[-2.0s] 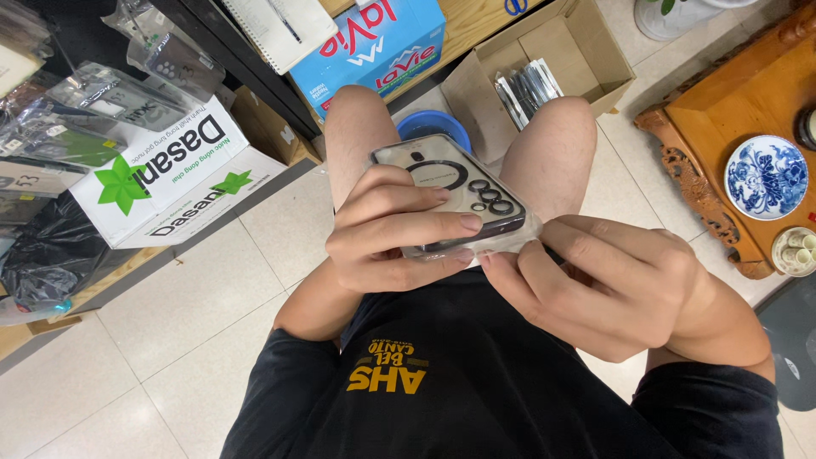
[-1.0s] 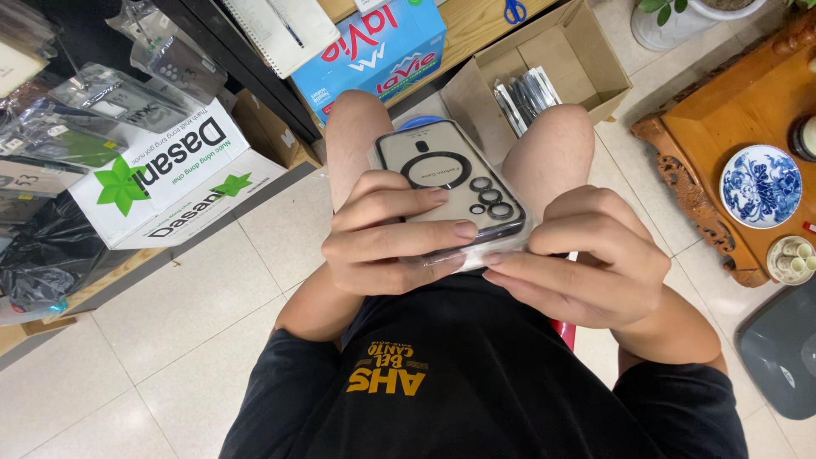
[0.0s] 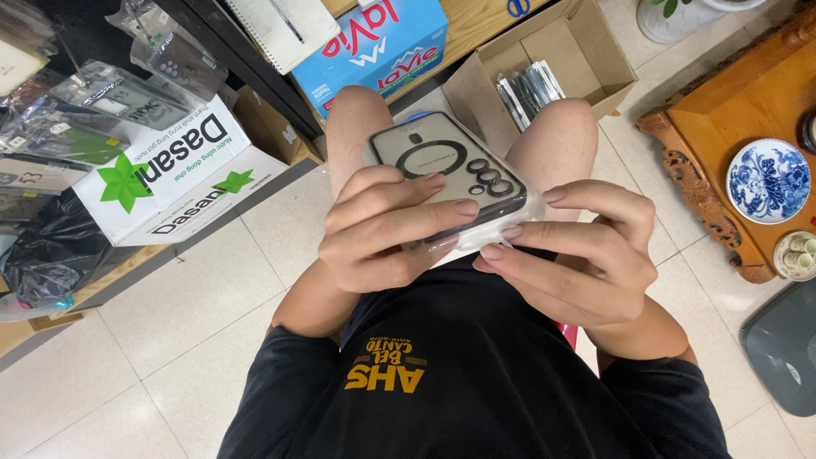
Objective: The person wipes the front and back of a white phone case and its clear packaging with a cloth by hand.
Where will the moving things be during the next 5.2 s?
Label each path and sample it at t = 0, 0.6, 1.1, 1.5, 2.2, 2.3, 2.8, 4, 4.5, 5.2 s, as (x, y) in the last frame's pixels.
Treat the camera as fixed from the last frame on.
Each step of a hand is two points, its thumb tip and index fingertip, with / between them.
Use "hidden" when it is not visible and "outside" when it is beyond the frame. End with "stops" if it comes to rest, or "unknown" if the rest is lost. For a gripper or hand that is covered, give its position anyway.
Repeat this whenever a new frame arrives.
phone case in clear packaging with white backing: (446, 179) (443, 177) (442, 174) (439, 175) (443, 178) (444, 177) (443, 176) (464, 193) (464, 181) (477, 199)
left hand: (450, 232)/(440, 245) (449, 235)/(452, 247) (454, 253)/(449, 261) (459, 255)/(447, 267) (463, 258)/(449, 269) (461, 259)/(449, 269) (464, 253)/(450, 264) (457, 217)/(461, 224) (479, 198)/(419, 185) (488, 249)/(478, 231)
right hand: (485, 245)/(490, 247) (487, 242)/(504, 228) (495, 242)/(504, 237) (501, 241)/(506, 233) (506, 246)/(506, 237) (506, 246)/(505, 238) (508, 231)/(503, 232) (550, 244)/(577, 257) (610, 218)/(587, 209) (521, 218)/(525, 198)

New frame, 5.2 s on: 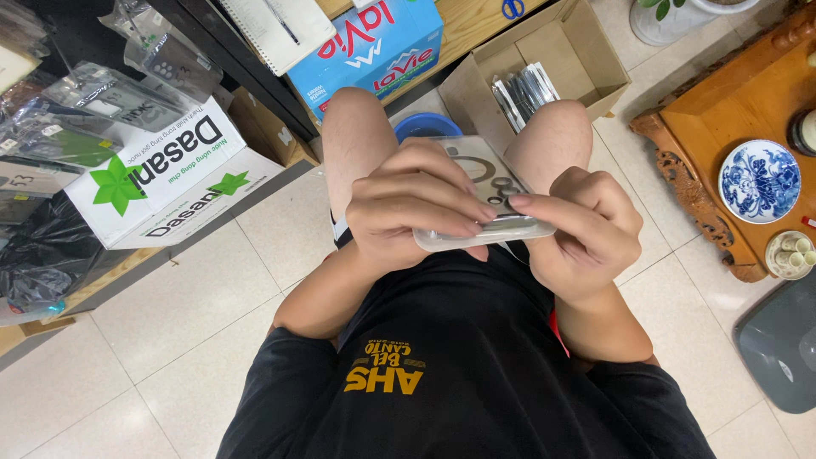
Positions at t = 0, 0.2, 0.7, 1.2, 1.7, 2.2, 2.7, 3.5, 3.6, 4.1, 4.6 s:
phone case in clear packaging with white backing: (474, 198) (472, 191) (460, 154) (470, 194) (467, 195) (415, 240) (442, 226) (437, 173) (463, 154) (498, 134) (372, 133)
left hand: (486, 248)/(477, 230) (479, 266)/(478, 256) (468, 238)/(487, 248) (495, 269)/(490, 234) (478, 205)/(473, 171) (392, 159)/(427, 207) (462, 153)/(460, 159) (371, 128)/(393, 143) (339, 125)/(366, 133) (329, 193)/(321, 174) (326, 132)/(376, 126)
right hand: (518, 217)/(522, 196) (517, 229)/(524, 213) (508, 243)/(507, 247) (506, 208)/(503, 218) (504, 191)/(511, 193) (604, 118)/(542, 95) (553, 159)/(498, 114) (438, 201)/(439, 173) (465, 179)/(467, 155) (511, 153)/(514, 125) (384, 131)/(392, 114)

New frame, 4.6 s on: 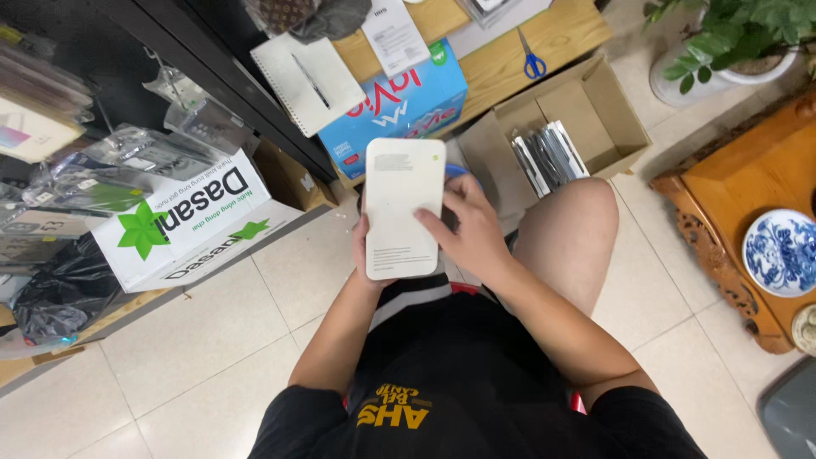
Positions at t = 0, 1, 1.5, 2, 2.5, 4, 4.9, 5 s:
phone case in clear packaging with white backing: (404, 208) (342, 204) (416, 202) (482, 208) (496, 250) (521, 306) (473, 240) (473, 241)
grey cloth: (337, 17) (362, 68) (492, 240) (515, 352) (528, 322) (613, 394) (535, 292) (534, 296)
left hand: (358, 205)/(406, 194) (306, 198)/(352, 180) (390, 193)/(420, 185) (450, 246)/(474, 231) (468, 272)/(495, 250) (510, 314)/(543, 271) (460, 232)/(471, 234) (443, 230)/(471, 239)
right hand: (418, 214)/(426, 195) (405, 77)/(409, 81) (490, 248)/(486, 226) (474, 307)/(479, 251) (492, 295)/(500, 250) (591, 306)/(612, 235) (530, 251)/(530, 218) (529, 255)/(528, 224)

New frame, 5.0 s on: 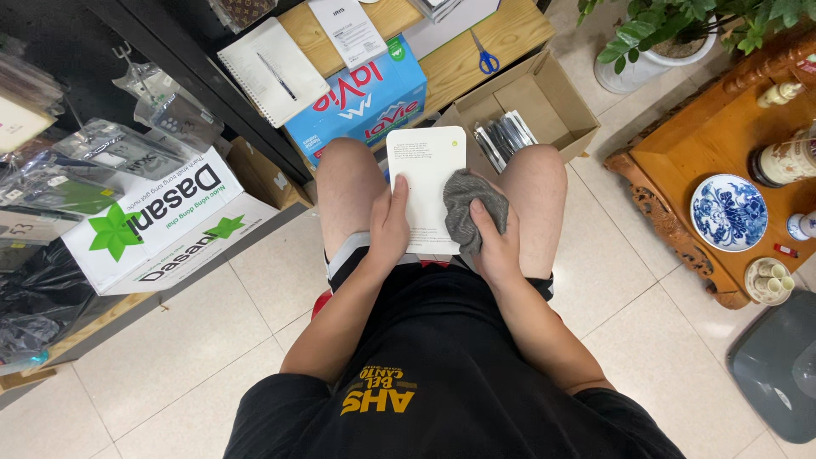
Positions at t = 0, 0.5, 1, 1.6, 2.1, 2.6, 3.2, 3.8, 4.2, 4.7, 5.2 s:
phone case in clear packaging with white backing: (427, 190) (434, 191) (436, 192) (433, 194) (420, 201) (429, 222) (435, 224) (388, 186) (416, 198) (405, 190) (393, 191)
grey cloth: (473, 209) (480, 210) (483, 211) (480, 216) (455, 241) (465, 217) (462, 211) (421, 273) (465, 223) (429, 226) (444, 232)
left hand: (398, 178)/(425, 189) (407, 189)/(420, 176) (412, 187)/(425, 184) (417, 181)/(427, 185) (421, 180)/(394, 135) (428, 196)/(435, 152) (429, 196)/(426, 153) (366, 145)/(379, 123) (407, 170)/(435, 153) (385, 171)/(415, 151) (363, 171)/(400, 135)
right hand: (476, 197)/(474, 173) (482, 191)/(476, 190) (485, 195)/(481, 195) (483, 196)/(479, 196) (456, 227)/(450, 204) (464, 204)/(467, 180) (445, 203)/(443, 184) (410, 273)/(394, 264) (455, 225)/(452, 206) (417, 269)/(402, 245) (430, 266)/(421, 256)

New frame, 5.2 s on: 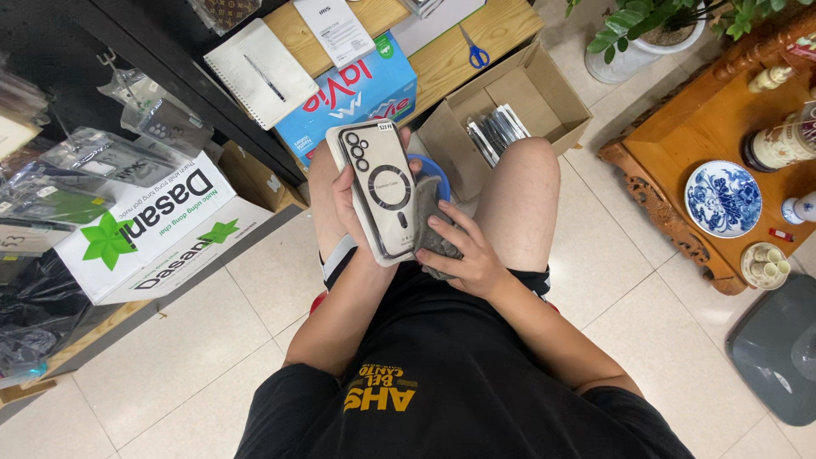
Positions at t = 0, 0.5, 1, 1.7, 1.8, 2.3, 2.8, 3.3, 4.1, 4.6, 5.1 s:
phone case in clear packaging with white backing: (383, 190) (378, 187) (409, 169) (443, 207) (440, 206) (396, 179) (412, 185) (445, 177) (414, 180) (432, 211) (429, 231)
grey cloth: (436, 229) (429, 229) (477, 211) (488, 205) (486, 206) (468, 244) (494, 207) (460, 194) (498, 185) (457, 211) (448, 199)
left hand: (352, 171)/(388, 133) (350, 168)/(383, 124) (375, 161)/(370, 143) (447, 214)/(437, 192) (444, 214)/(433, 192) (408, 181)/(386, 154) (421, 192)/(404, 166) (438, 186)/(449, 150) (413, 180)/(396, 154) (415, 177)/(424, 148) (438, 205)/(447, 177)
right hand: (423, 263)/(413, 254) (417, 265)/(406, 255) (482, 221)/(475, 189) (483, 190)/(481, 159) (484, 191)/(479, 161) (460, 233)/(450, 212) (494, 197)/(486, 177) (457, 183)/(458, 149) (542, 173)/(517, 154) (466, 199)/(459, 163) (444, 202)/(447, 157)

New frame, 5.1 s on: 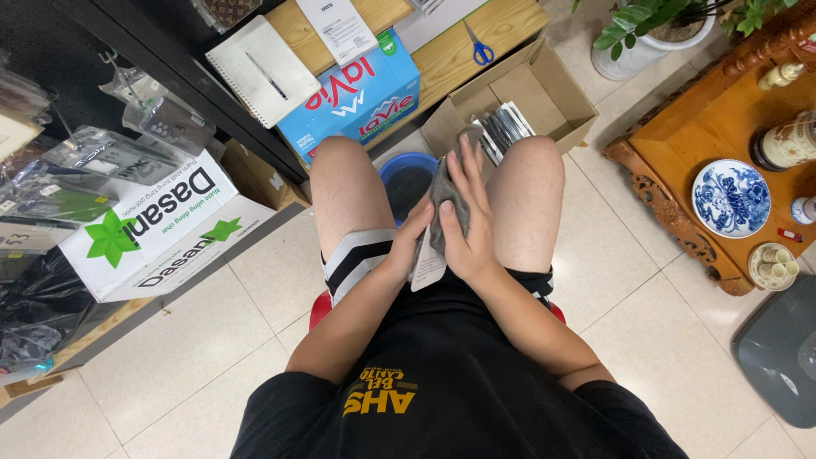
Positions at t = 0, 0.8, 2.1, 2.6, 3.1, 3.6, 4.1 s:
phone case in clear packaging with white backing: (431, 229) (405, 190) (434, 211) (404, 180) (406, 175) (420, 181) (434, 195)
grey cloth: (450, 198) (412, 247) (462, 193) (433, 234) (438, 238) (445, 226) (467, 201)
left hand: (440, 203)/(449, 174) (370, 159)/(411, 151) (411, 182)/(445, 167) (396, 174)/(382, 138) (401, 171)/(379, 131) (408, 157)/(398, 119) (433, 178)/(424, 138)
right hand: (445, 200)/(449, 154) (396, 280)/(387, 260) (461, 211)/(457, 185) (426, 251)/(416, 228) (427, 243)/(422, 212) (436, 238)/(426, 203) (454, 198)/(453, 164)

